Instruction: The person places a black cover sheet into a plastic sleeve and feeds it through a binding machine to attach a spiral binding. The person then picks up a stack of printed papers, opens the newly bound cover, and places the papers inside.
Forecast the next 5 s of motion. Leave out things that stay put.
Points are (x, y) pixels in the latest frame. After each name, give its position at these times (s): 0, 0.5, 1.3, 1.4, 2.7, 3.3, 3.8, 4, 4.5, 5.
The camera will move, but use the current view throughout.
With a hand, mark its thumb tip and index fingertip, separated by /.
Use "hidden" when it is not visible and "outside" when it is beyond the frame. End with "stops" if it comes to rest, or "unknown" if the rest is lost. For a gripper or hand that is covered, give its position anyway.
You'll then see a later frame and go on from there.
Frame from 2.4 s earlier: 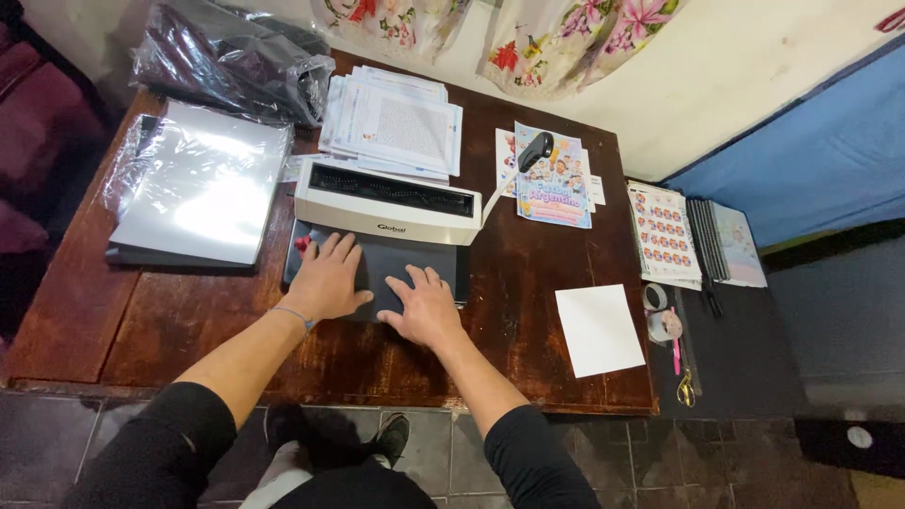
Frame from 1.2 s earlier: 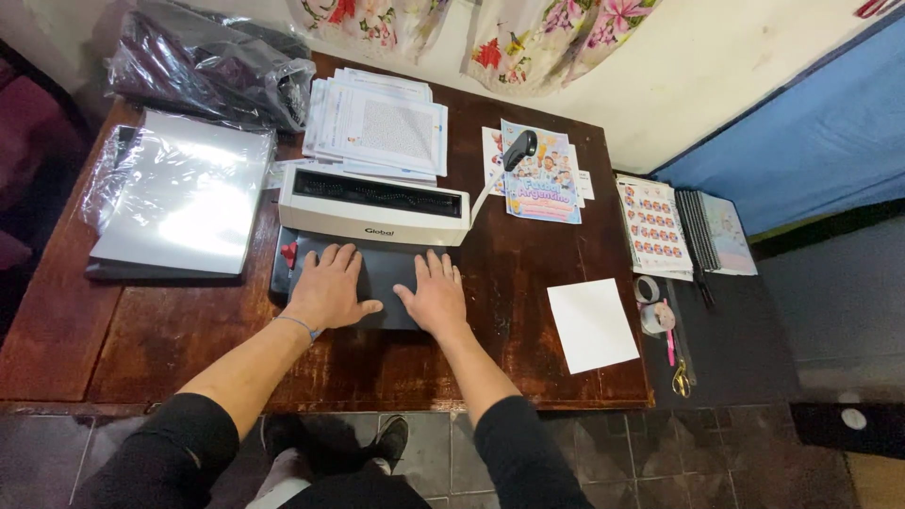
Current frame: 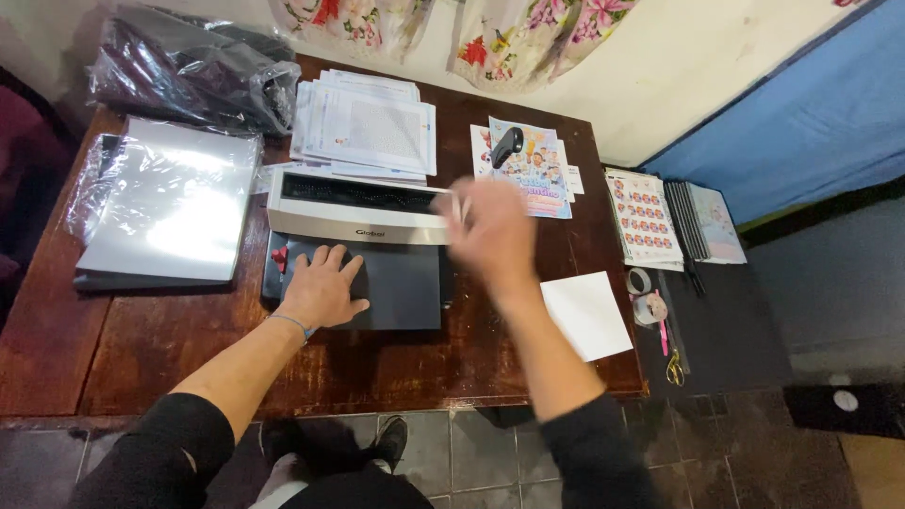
binding machine lever with black handle: (493, 167) (492, 177) (489, 186) (488, 187) (479, 216) (479, 221) (484, 234) (485, 240) (483, 251) (483, 256)
left hand: (363, 306)/(355, 257) (364, 306)/(355, 259) (368, 283)/(353, 213) (366, 272)/(348, 207) (357, 292)/(346, 211) stops
right hand: (442, 208)/(446, 206) (492, 155)/(501, 157) (498, 181)/(500, 188) (496, 181)/(499, 188) (493, 223)/(484, 232) (491, 227)/(492, 233) (489, 245)/(491, 248) (488, 246)/(489, 252) (481, 254)/(487, 260) (482, 261)/(490, 267)

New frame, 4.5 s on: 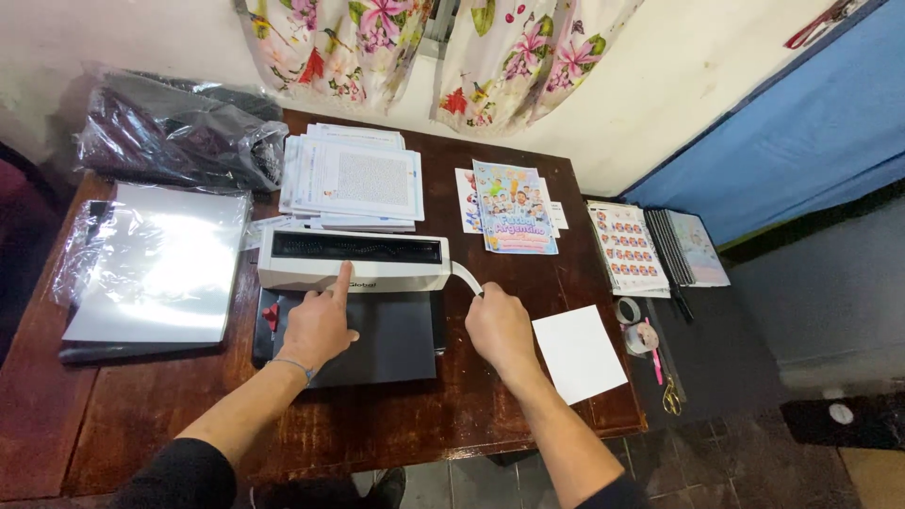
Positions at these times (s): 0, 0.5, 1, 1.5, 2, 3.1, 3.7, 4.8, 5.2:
binding machine lever with black handle: (479, 293) (479, 297) (479, 301) (481, 302) (483, 295) (466, 350) stops
right hand: (477, 297)/(484, 302) (479, 304)/(487, 309) (475, 308)/(480, 313) (477, 307)/(481, 313) (474, 304)/(478, 313) (455, 359)/(459, 358) (451, 360)/(469, 348) (455, 358)/(467, 346) (458, 355)/(468, 346)

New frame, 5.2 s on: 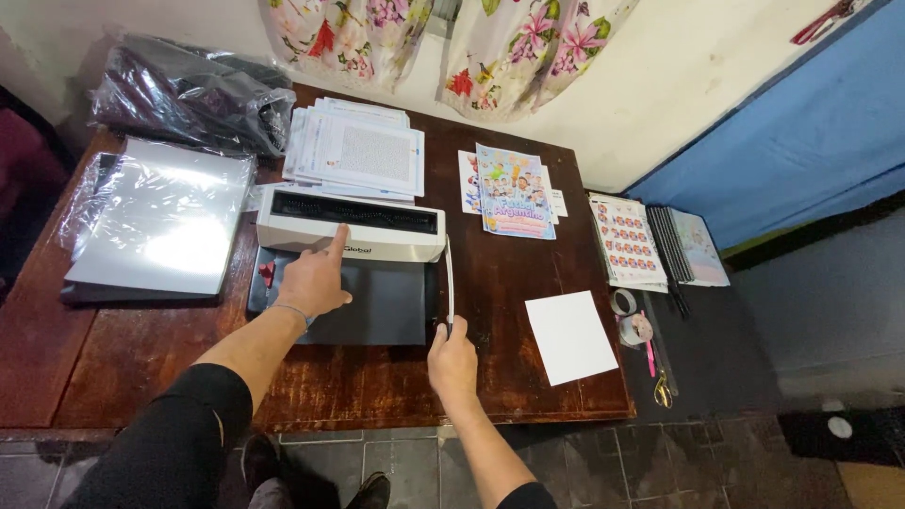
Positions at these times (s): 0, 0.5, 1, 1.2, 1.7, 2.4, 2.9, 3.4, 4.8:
binding machine lever with black handle: (451, 315) (464, 284) (462, 237) (464, 229) (468, 209) (464, 193) (462, 187) (463, 193) (475, 180)
left hand: (347, 301)/(341, 224) (347, 304)/(341, 226) (346, 302)/(339, 223) (346, 302)/(338, 223) (346, 302)/(340, 224) (343, 302)/(334, 224) (344, 305)/(334, 225) (345, 305)/(334, 225) (336, 324)/(330, 269)
right hand: (441, 326)/(452, 319) (453, 290)/(465, 298) (470, 237)/(474, 259) (477, 224)/(473, 240) (480, 197)/(475, 206) (470, 156)/(473, 160) (467, 151)/(472, 156) (454, 149)/(471, 149) (389, 308)/(401, 290)

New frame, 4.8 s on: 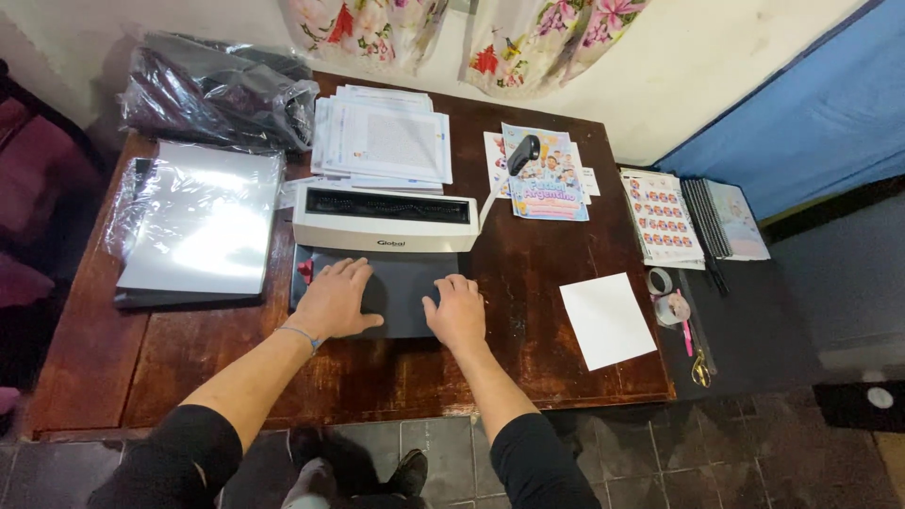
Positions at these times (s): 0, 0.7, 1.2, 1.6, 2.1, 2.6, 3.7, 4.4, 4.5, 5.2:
black cover sheet: (385, 293) (381, 293) (387, 286) (393, 280) (392, 281) (395, 302) (429, 218) (396, 183) (396, 178) (421, 194)
translucent plastic cover sheet: (385, 293) (381, 293) (387, 286) (393, 280) (392, 281) (395, 302) (429, 218) (396, 183) (396, 178) (412, 193)
left hand: (376, 320)/(367, 265) (350, 344)/(364, 277) (361, 322)/(375, 297) (361, 317)/(377, 292) (365, 317)/(377, 293) (399, 328)/(376, 287) (353, 272)/(353, 266) (328, 217)/(334, 211) (328, 214)/(334, 209) (367, 225)/(332, 189)
right hand: (427, 301)/(438, 283) (423, 304)/(438, 284) (418, 349)/(431, 282) (444, 302)/(466, 293) (423, 304)/(422, 301) (428, 334)/(425, 336) (480, 214)/(478, 211) (451, 225)/(448, 227) (451, 221)/(448, 224) (453, 230)/(458, 234)

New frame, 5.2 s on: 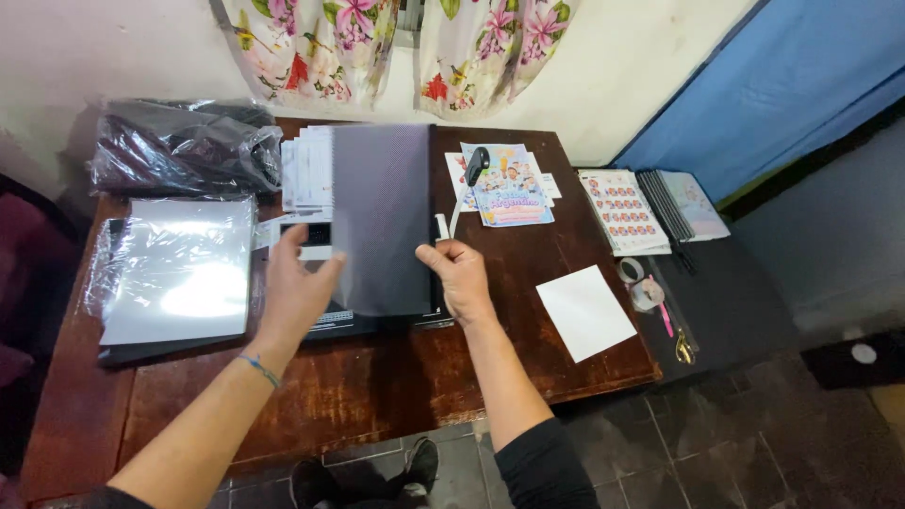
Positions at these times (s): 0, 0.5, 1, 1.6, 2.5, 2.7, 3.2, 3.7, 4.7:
black cover sheet: (387, 221) (392, 238) (405, 238) (442, 235) (446, 253) (437, 267) (452, 281) (520, 288) (593, 294)
translucent plastic cover sheet: (379, 221) (375, 237) (366, 243) (330, 245) (282, 266) (319, 295) (407, 295) (498, 303) (497, 287)
left hand: (338, 257)/(301, 227) (393, 255)/(388, 234) (365, 246)/(375, 234) (297, 244)/(317, 240) (243, 278)/(262, 267) (299, 292)/(303, 273) (442, 325)/(425, 279) (544, 334)/(540, 284) (492, 274)/(484, 265)
right hand: (422, 250)/(428, 254) (394, 272)/(409, 275) (410, 256)/(423, 254) (482, 242)/(484, 235) (492, 259)/(493, 249) (482, 271)/(485, 259) (483, 291)/(483, 282) (545, 306)/(547, 296) (626, 299)/(626, 291)

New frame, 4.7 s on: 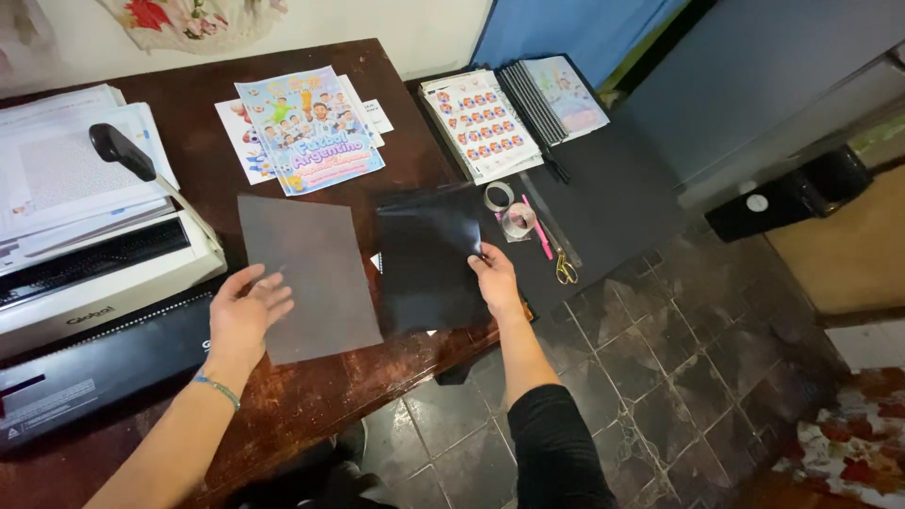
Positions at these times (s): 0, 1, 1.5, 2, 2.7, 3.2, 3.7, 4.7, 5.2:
black cover sheet: (431, 260) (425, 264) (420, 265) (417, 276) stops
translucent plastic cover sheet: (311, 279) (331, 291) (325, 293) (316, 303) stops
left hand: (266, 283)/(263, 268) (299, 319)/(274, 291) (324, 359)/(308, 306) (320, 363)/(304, 311) (239, 428)/(233, 414) (173, 456)/(161, 448) (118, 474)/(113, 465) (85, 477)/(80, 467) (64, 493)/(58, 481)
right hand: (472, 257)/(472, 245) (463, 256)/(473, 234) (412, 275)/(431, 241) (410, 285)/(429, 248) (325, 303)/(336, 285) (263, 339)/(269, 317) (230, 185)/(231, 194) (179, 183)/(188, 189) (184, 189)/(189, 189)

